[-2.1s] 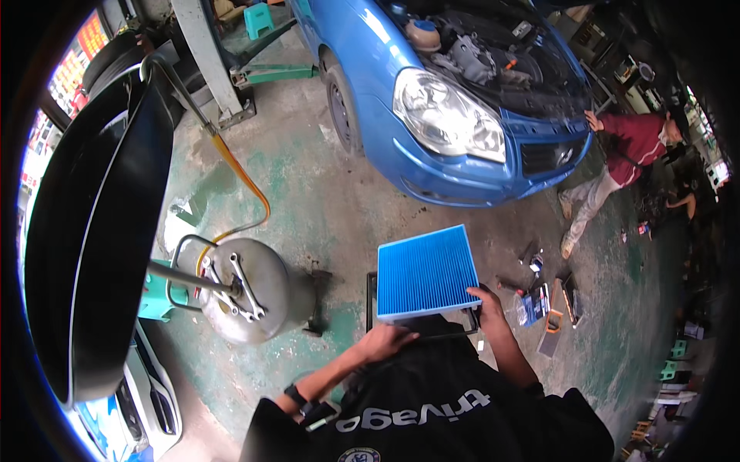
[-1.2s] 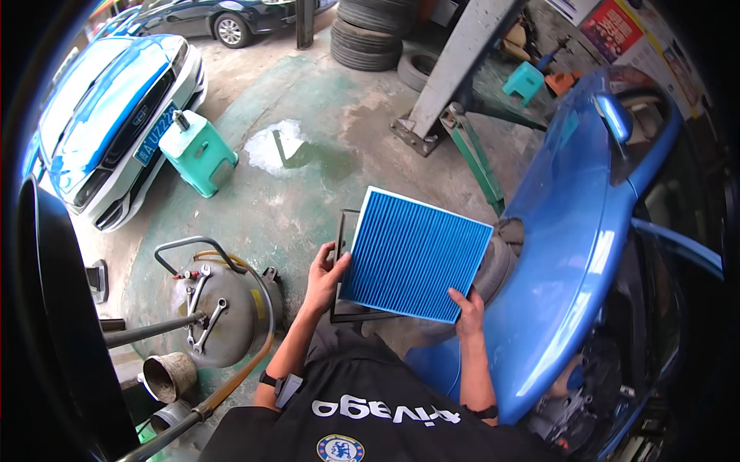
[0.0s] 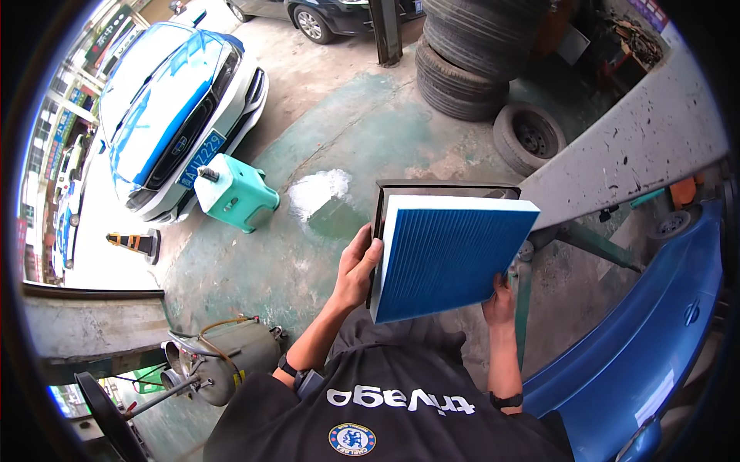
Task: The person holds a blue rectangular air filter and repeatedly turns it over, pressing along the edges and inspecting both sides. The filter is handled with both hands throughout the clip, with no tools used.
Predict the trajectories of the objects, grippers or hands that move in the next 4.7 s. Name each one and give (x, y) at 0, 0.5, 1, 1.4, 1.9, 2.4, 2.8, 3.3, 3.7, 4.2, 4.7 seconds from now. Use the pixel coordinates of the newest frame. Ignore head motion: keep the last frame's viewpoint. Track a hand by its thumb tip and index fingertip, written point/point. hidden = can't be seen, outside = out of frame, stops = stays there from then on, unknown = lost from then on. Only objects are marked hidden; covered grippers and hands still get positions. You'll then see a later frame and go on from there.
blue pleated air filter: (451, 254) (382, 128) (407, 84) (470, 49) (504, 68) (516, 66) (490, 62) (490, 90) (494, 81) (497, 70) (494, 73)
black plastic filter frame: (439, 231) (377, 108) (408, 75) (471, 40) (495, 52) (483, 80) (484, 61) (487, 58) (484, 60) (487, 53) (489, 60)
left hand: (377, 242)/(384, 222) (320, 113)/(331, 122) (353, 66)/(368, 79) (450, 30)/(448, 24) (475, 25)/(480, 42) (466, 44)/(476, 62) (456, 42)/(466, 43) (470, 37)/(478, 46) (474, 39)/(481, 47) (485, 40)/(483, 45) (486, 51)/(492, 51)
right hand: (499, 275)/(492, 257) (432, 149)/(441, 133) (445, 91)/(454, 90) (515, 70)/(513, 74) (561, 75)/(556, 81) (578, 82)/(578, 78) (560, 90)/(551, 72) (532, 110)/(534, 117) (527, 105)/(529, 110) (517, 105)/(523, 110) (496, 108)/(498, 121)

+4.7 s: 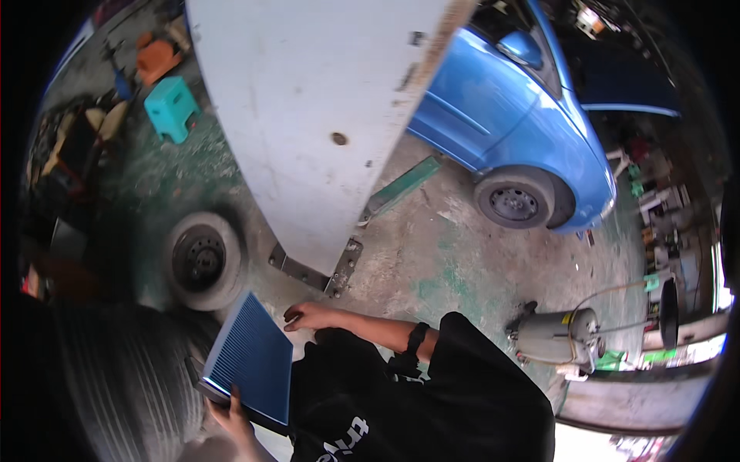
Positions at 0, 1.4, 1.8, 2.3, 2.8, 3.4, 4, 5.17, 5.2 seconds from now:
blue pleated air filter: (251, 360) (521, 280) (520, 221) (514, 186) (514, 170) (520, 169) (513, 174) (535, 180) (535, 180)
black plastic filter frame: (237, 375) (519, 258) (516, 201) (511, 169) (515, 160) (524, 164) (521, 174) (539, 177) (539, 177)
left hand: (234, 387)/(215, 378) (463, 261)/(451, 250) (448, 199)/(450, 194) (448, 166)/(440, 161) (479, 151)/(464, 138) (524, 158)/(515, 142) (515, 157)/(506, 151) (529, 161)/(529, 155) (529, 161)/(529, 154)
right hand: (286, 331)/(286, 319) (560, 264)/(551, 254) (557, 205)/(554, 196) (548, 165)/(545, 157) (535, 154)/(531, 148) (523, 159)/(521, 152) (520, 164)/(518, 143) (537, 165)/(522, 154) (538, 165)/(523, 155)

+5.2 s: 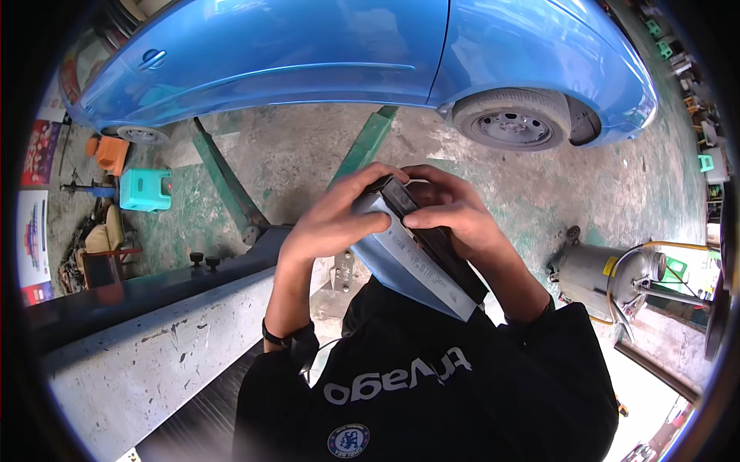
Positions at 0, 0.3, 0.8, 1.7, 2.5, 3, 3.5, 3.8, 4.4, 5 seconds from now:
blue pleated air filter: (408, 261) (413, 270) (428, 257) (389, 255) (363, 166) (363, 182) (388, 205) (410, 204) (408, 213) (392, 228)
black plastic filter frame: (425, 240) (433, 246) (413, 210) (394, 213) (263, 168) (321, 147) (353, 180) (376, 201) (384, 210) (386, 222)
left hand: (385, 222)/(404, 179) (399, 229)/(414, 190) (415, 265)/(416, 201) (405, 235)/(402, 186) (180, 218)/(201, 223) (230, 222)/(260, 197) (270, 241)/(300, 213) (296, 262)/(311, 238) (304, 214)/(325, 202) (333, 237)/(324, 215)
right hand: (410, 222)/(396, 177) (421, 232)/(406, 181) (414, 234)/(416, 187) (423, 254)/(419, 192) (423, 220)/(436, 183) (398, 232)/(378, 214) (451, 211)/(448, 187) (468, 208)/(459, 192) (470, 233)/(480, 188) (448, 223)/(459, 172)

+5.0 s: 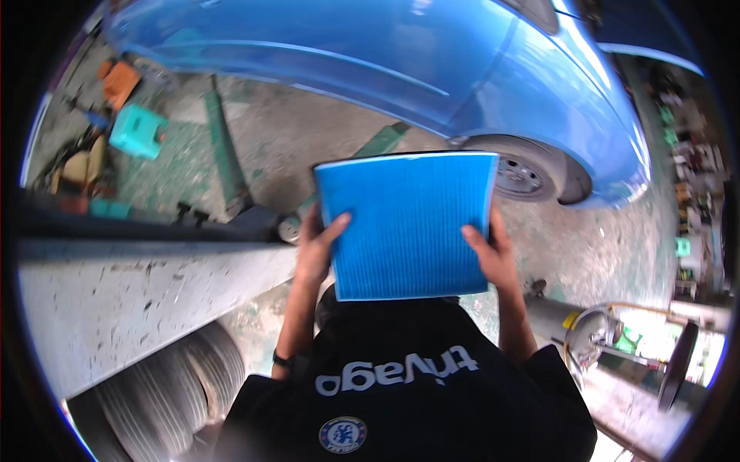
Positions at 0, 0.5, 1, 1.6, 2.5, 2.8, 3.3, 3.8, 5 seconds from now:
blue pleated air filter: (407, 226) (377, 244) (382, 242) (486, 254) (507, 257) (507, 253) (497, 234) (498, 228) (432, 221)
black plastic filter frame: (402, 219) (391, 216) (430, 229) (477, 246) (496, 229) (496, 223) (479, 206) (465, 206) (413, 193)
left hand: (346, 221)/(337, 199) (296, 235)/(303, 216) (313, 244)/(304, 224) (401, 344)/(409, 312) (439, 219)/(447, 201) (439, 217)/(445, 199) (438, 209)/(447, 190) (454, 214)/(449, 188) (346, 164)/(370, 164)
right hand: (462, 233)/(480, 192) (437, 271)/(457, 222) (461, 246)/(491, 188) (494, 178)/(494, 144) (449, 269)/(482, 207) (459, 256)/(485, 216) (464, 241)/(475, 198) (466, 241)/(489, 198) (508, 241)/(508, 234)

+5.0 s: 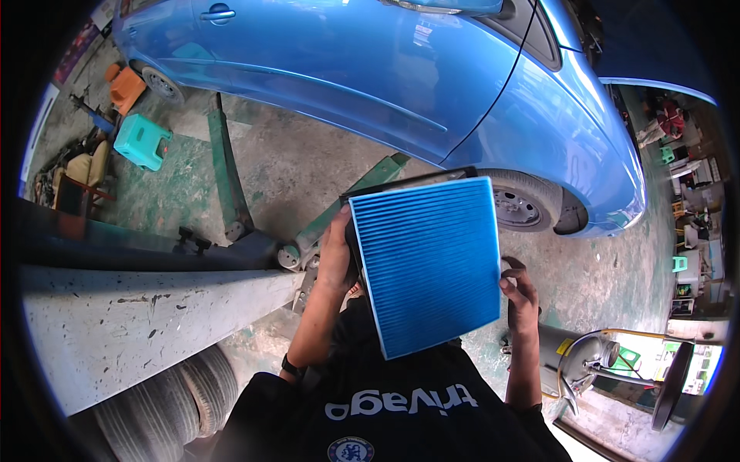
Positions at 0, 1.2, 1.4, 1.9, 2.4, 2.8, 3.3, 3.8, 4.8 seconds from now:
blue pleated air filter: (428, 263) (434, 294) (439, 299) (449, 302) (446, 300) (448, 296) (443, 296) (442, 254) (456, 309)
black plastic filter frame: (410, 237) (436, 268) (445, 275) (464, 280) (461, 279) (461, 277) (452, 282) (461, 241) (461, 282)
left hand: (346, 207)/(369, 207) (369, 228)/(353, 216) (391, 239)/(385, 216) (496, 268)/(479, 237) (497, 258)/(465, 243) (497, 251)/(475, 241) (475, 253)/(466, 229) (404, 160)/(408, 131) (361, 270)/(357, 229)
right hand: (501, 281)/(501, 274) (505, 256)/(505, 220) (502, 264)/(504, 229) (496, 260)/(496, 231) (494, 256)/(499, 227) (498, 252)/(502, 224) (480, 263)/(501, 222) (500, 308)/(489, 253) (540, 301)/(534, 279)

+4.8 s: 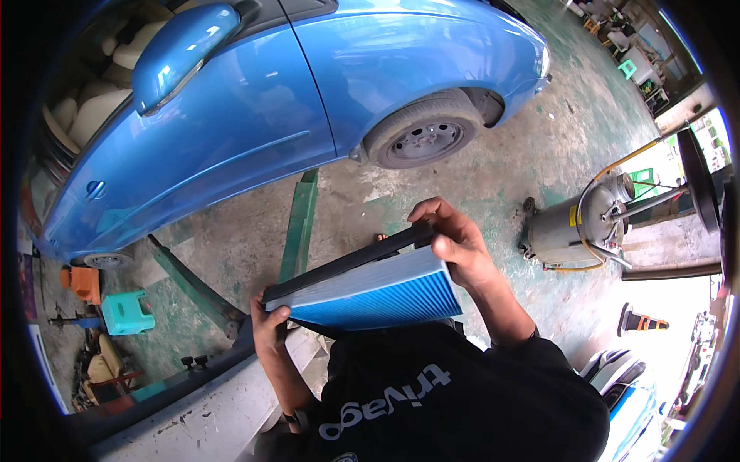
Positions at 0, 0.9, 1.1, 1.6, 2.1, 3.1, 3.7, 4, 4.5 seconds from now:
blue pleated air filter: (372, 293) (381, 298) (375, 305) (376, 305) (384, 305) (394, 306) (360, 288) (358, 287) (327, 291)
black plastic filter frame: (358, 268) (367, 272) (372, 275) (375, 274) (381, 276) (381, 278) (359, 269) (355, 257) (336, 274)
left hand: (287, 311)/(272, 278) (401, 295)/(383, 251) (391, 301)/(378, 257) (385, 305)/(378, 261) (386, 305)/(378, 260) (403, 315)/(381, 275) (378, 292)/(354, 273) (348, 259)/(329, 249) (324, 245)/(302, 209)
right hand: (428, 239)/(416, 217) (385, 238)/(378, 231) (396, 280)/(369, 239) (392, 292)/(371, 246) (397, 296)/(370, 243) (399, 288)/(377, 258) (383, 283)/(370, 247) (395, 271)/(379, 237) (381, 272)/(369, 251)

